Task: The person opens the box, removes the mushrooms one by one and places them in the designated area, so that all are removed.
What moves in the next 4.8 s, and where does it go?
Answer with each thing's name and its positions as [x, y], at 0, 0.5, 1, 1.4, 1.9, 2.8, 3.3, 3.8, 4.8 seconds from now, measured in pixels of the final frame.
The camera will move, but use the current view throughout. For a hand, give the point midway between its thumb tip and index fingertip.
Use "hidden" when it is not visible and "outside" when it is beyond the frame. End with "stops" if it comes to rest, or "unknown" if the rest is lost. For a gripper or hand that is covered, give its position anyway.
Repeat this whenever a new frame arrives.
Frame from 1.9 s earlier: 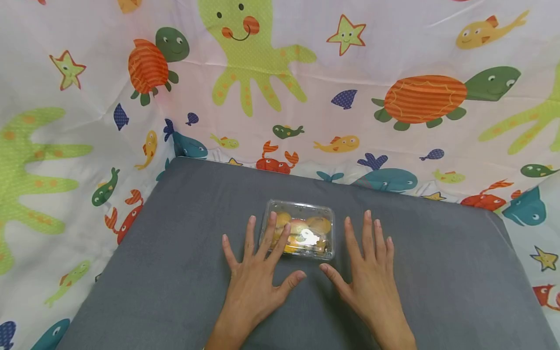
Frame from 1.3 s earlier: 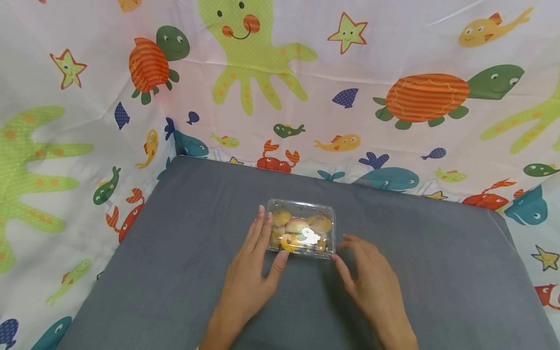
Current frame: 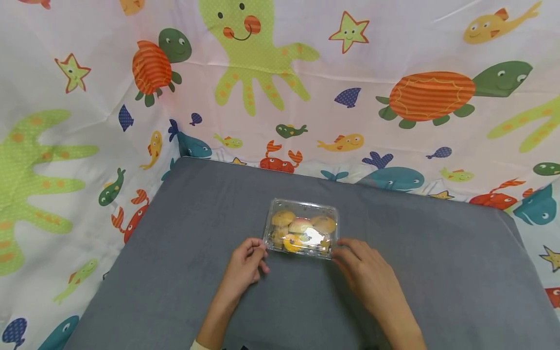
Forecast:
right hand: [336, 258] [335, 257] [336, 252] [339, 255] [341, 246] [339, 242] [337, 239] [347, 236] [352, 202]

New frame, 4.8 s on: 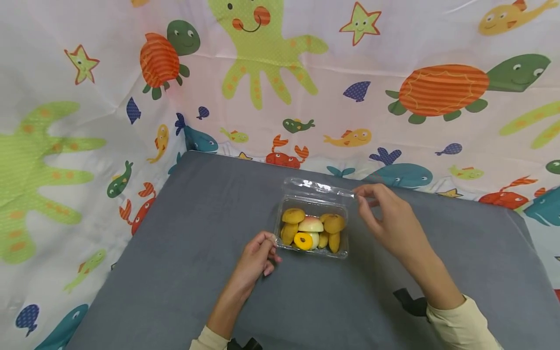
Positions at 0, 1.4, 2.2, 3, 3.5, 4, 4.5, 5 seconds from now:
right hand: [359, 198] [363, 184] [358, 188] [354, 193] stops

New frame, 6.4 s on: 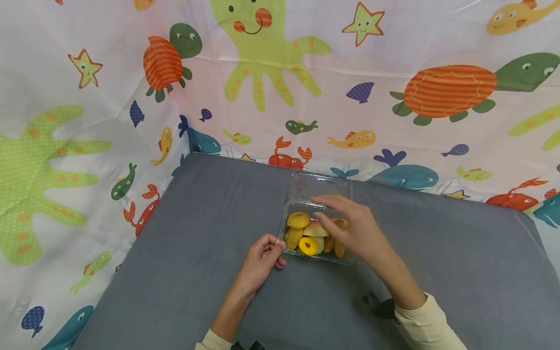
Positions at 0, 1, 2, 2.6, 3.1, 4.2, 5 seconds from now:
yellow-brown toy mushroom with thick stem: [297, 228] [296, 228] [307, 224] [327, 213] [336, 213] [364, 211] [371, 216]
right hand: [315, 209] [300, 223] [312, 212] [334, 202] [346, 201] [374, 199] [380, 205]

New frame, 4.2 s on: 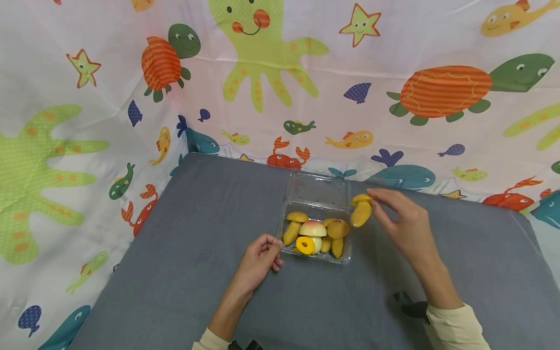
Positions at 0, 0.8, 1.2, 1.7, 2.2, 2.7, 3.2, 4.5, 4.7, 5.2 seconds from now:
yellow-brown toy mushroom with thick stem: [361, 210] [369, 215] [370, 219] [368, 226] [368, 228] [371, 227] stops
right hand: [371, 198] [377, 204] [377, 209] [372, 214] [372, 216] [375, 217] [376, 214] [378, 201] [378, 202] [365, 213]

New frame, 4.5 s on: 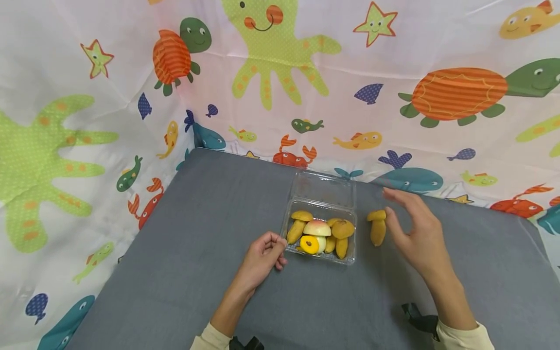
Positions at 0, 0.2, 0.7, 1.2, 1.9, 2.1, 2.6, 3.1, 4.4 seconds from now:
right hand: [385, 201] [385, 203] [372, 213] [361, 219] [350, 228] [350, 228] [348, 230] stops

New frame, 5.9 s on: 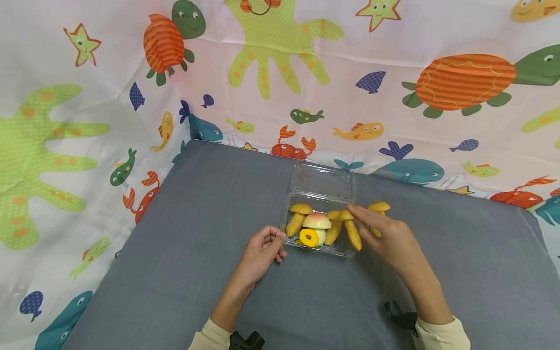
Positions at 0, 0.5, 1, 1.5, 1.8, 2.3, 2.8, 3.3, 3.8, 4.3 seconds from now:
yellow-brown toy mushroom with slender stem: [352, 229] [354, 227] [362, 223] [370, 222] [374, 221] [384, 216] [392, 214] [397, 215] [405, 218] [408, 219]
right hand: [354, 217] [358, 215] [366, 213] [373, 211] [377, 210] [391, 204] [400, 202] [405, 204] [412, 207] [415, 210]

